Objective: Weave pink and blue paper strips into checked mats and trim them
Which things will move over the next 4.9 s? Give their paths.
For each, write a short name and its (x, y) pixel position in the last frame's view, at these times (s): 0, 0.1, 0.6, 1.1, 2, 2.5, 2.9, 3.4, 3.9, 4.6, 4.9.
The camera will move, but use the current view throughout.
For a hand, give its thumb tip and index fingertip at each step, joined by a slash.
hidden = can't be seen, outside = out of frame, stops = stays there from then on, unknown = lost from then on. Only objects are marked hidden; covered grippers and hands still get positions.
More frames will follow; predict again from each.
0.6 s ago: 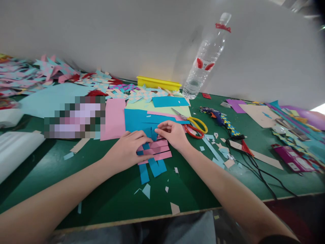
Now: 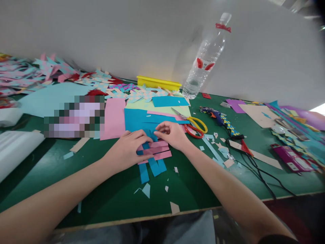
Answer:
left hand: (152, 154)/(152, 144) (152, 154)/(151, 144) (152, 155)/(152, 145) (153, 155)/(152, 144) (152, 153)/(151, 155) (152, 153)/(153, 155) (154, 162)/(153, 157) (155, 161)/(155, 156) (155, 161)/(156, 157) (159, 163)/(153, 161) (160, 163)/(155, 159)
right hand: (154, 134)/(156, 132) (154, 135)/(156, 133) (159, 138)/(154, 139) (156, 146)/(156, 139) (155, 142)/(156, 140) (157, 143)/(157, 143) (157, 146)/(158, 144) (157, 143)/(159, 144) (164, 151)/(159, 151) (168, 160)/(168, 158) (168, 160)/(171, 156)

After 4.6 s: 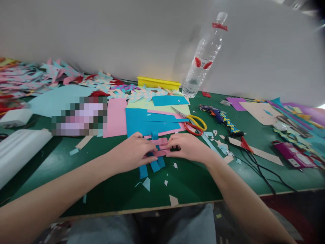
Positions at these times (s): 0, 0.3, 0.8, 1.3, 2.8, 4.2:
left hand: (158, 158)/(153, 157) (159, 158)/(154, 154) (160, 158)/(155, 152) (159, 158)/(153, 155) (155, 154)/(145, 158) (157, 154)/(142, 157)
right hand: (167, 155)/(167, 154) (167, 155)/(169, 152) (164, 149)/(171, 154) (161, 146)/(165, 153) (162, 155)/(159, 152) (162, 155)/(161, 155)

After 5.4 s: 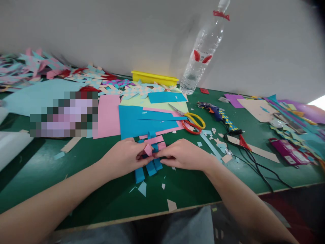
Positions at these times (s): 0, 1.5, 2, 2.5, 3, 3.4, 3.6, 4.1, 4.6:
left hand: (152, 157)/(147, 156) (152, 161)/(152, 153) (154, 162)/(155, 156) (152, 156)/(153, 138) (153, 163)/(157, 140) (160, 170)/(163, 135) (161, 173)/(164, 137) (155, 174)/(160, 141) (165, 168)/(163, 139)
right hand: (162, 161)/(156, 161) (163, 167)/(161, 167) (166, 151)/(165, 152) (159, 163)/(154, 146) (160, 161)/(157, 149) (161, 161)/(159, 151) (161, 162)/(161, 153) (163, 160)/(162, 154) (161, 158)/(163, 154)

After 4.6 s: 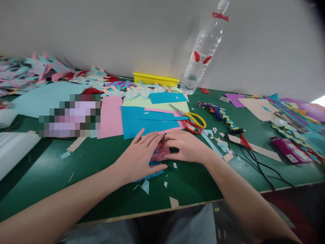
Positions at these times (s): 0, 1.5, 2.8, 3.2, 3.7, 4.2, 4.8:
pink and blue woven paper mat: (152, 155) (148, 153) (147, 133) (145, 128) (148, 131) (152, 133) (147, 131)
left hand: (167, 166)/(165, 138) (149, 160)/(157, 142) (140, 126)/(137, 128) (141, 127)/(142, 126) (146, 133)/(147, 133) (156, 141)/(156, 133) (148, 131)/(139, 142)
right hand: (163, 157)/(165, 152) (163, 161)/(162, 148) (148, 148)/(150, 131) (155, 132)/(157, 129) (155, 136)/(155, 130) (154, 138)/(154, 130) (155, 136)/(154, 135)

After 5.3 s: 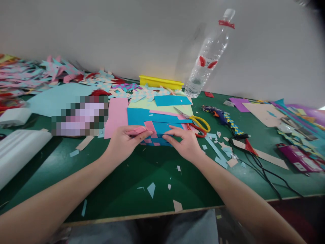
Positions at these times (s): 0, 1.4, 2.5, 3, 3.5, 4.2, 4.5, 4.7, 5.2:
pink and blue woven paper mat: (155, 134) (153, 128) (154, 125) (153, 128) (150, 127) (155, 128) (155, 129) stops
right hand: (164, 137)/(162, 138) (166, 134)/(178, 139) (163, 140)/(165, 138) (162, 144)/(166, 146) (165, 140)/(169, 144) (166, 136)/(167, 137) (165, 139)/(167, 138) (165, 138)/(167, 135) (165, 139)/(168, 140)

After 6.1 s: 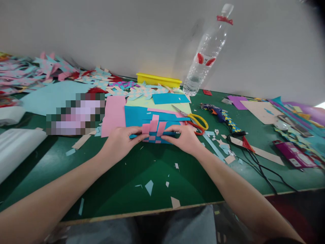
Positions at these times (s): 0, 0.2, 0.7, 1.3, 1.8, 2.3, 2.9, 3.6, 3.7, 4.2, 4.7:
pink and blue woven paper mat: (155, 131) (155, 133) (155, 131) (157, 134) (157, 132) (159, 134) (162, 137) (153, 132) stops
left hand: (149, 134)/(146, 138) (148, 135)/(146, 139) (153, 139)/(149, 138) (154, 141)/(133, 144) (152, 138)/(149, 138) (154, 140)/(143, 146) (156, 143)/(156, 136) (144, 134)/(148, 125) (143, 133)/(148, 125) (143, 135)/(149, 125) (144, 137)/(151, 127)
right hand: (162, 137)/(162, 136) (162, 136)/(161, 134) (163, 135)/(161, 136) (158, 142)/(160, 143) (162, 135)/(160, 137) (161, 140)/(159, 134) (159, 141)/(165, 150) (149, 164)/(143, 151) (150, 162)/(144, 150) (149, 164)/(140, 150) (146, 165)/(138, 151)

